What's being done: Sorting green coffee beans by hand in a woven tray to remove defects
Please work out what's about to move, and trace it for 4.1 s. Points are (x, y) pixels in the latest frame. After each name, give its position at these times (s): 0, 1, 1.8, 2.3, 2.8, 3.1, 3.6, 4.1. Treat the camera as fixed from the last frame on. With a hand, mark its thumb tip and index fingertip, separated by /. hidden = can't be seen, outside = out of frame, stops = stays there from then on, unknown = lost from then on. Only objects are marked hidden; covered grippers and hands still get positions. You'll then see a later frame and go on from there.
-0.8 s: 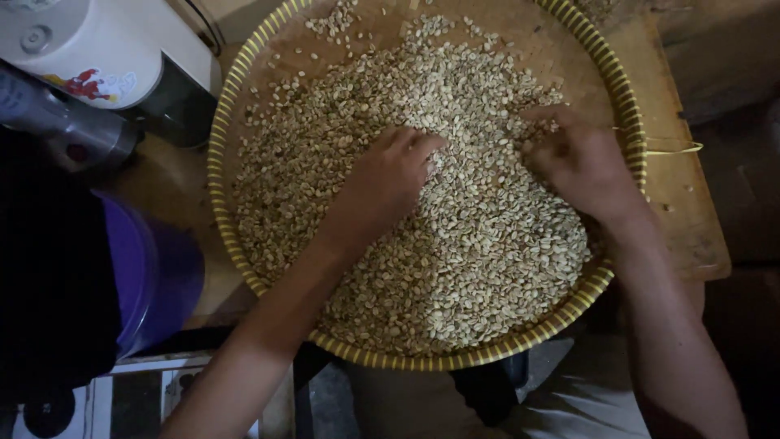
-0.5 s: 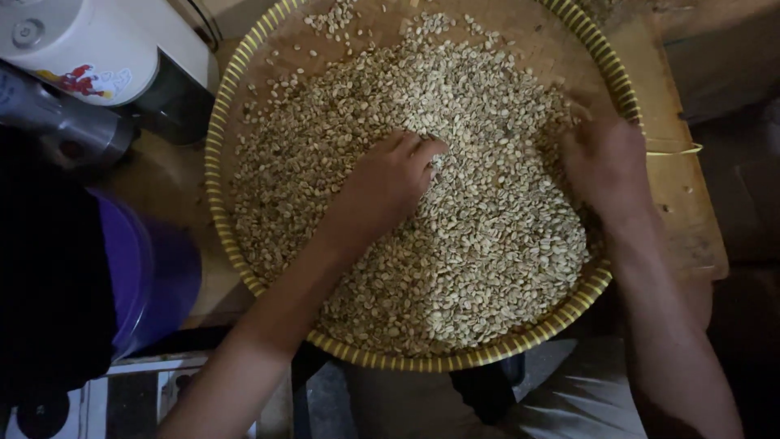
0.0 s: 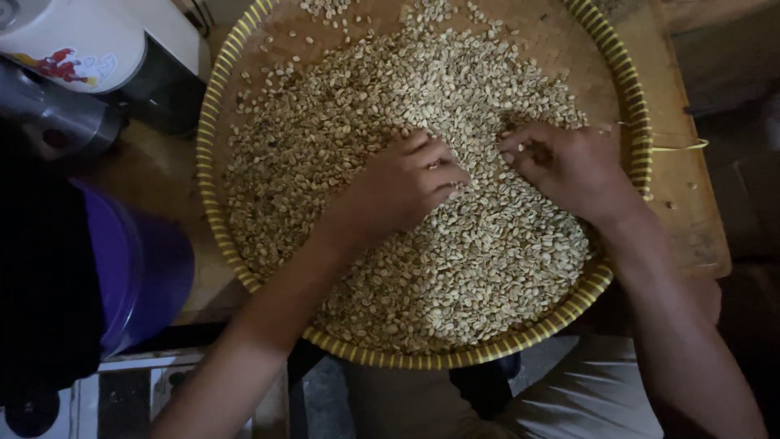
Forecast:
left hand: (453, 190)/(463, 175) (444, 176)/(439, 176) (440, 177)/(434, 174) (438, 178)/(437, 172) (435, 174)/(439, 173) (432, 175)/(436, 171) (432, 177)/(442, 158) (437, 176)/(442, 159)
right hand: (513, 160)/(501, 147) (491, 199)/(494, 174) (516, 178)/(513, 162) (519, 252)/(494, 238) (514, 245)/(493, 240) (518, 243)/(498, 241) (519, 126)/(540, 156) (470, 266)/(469, 261)

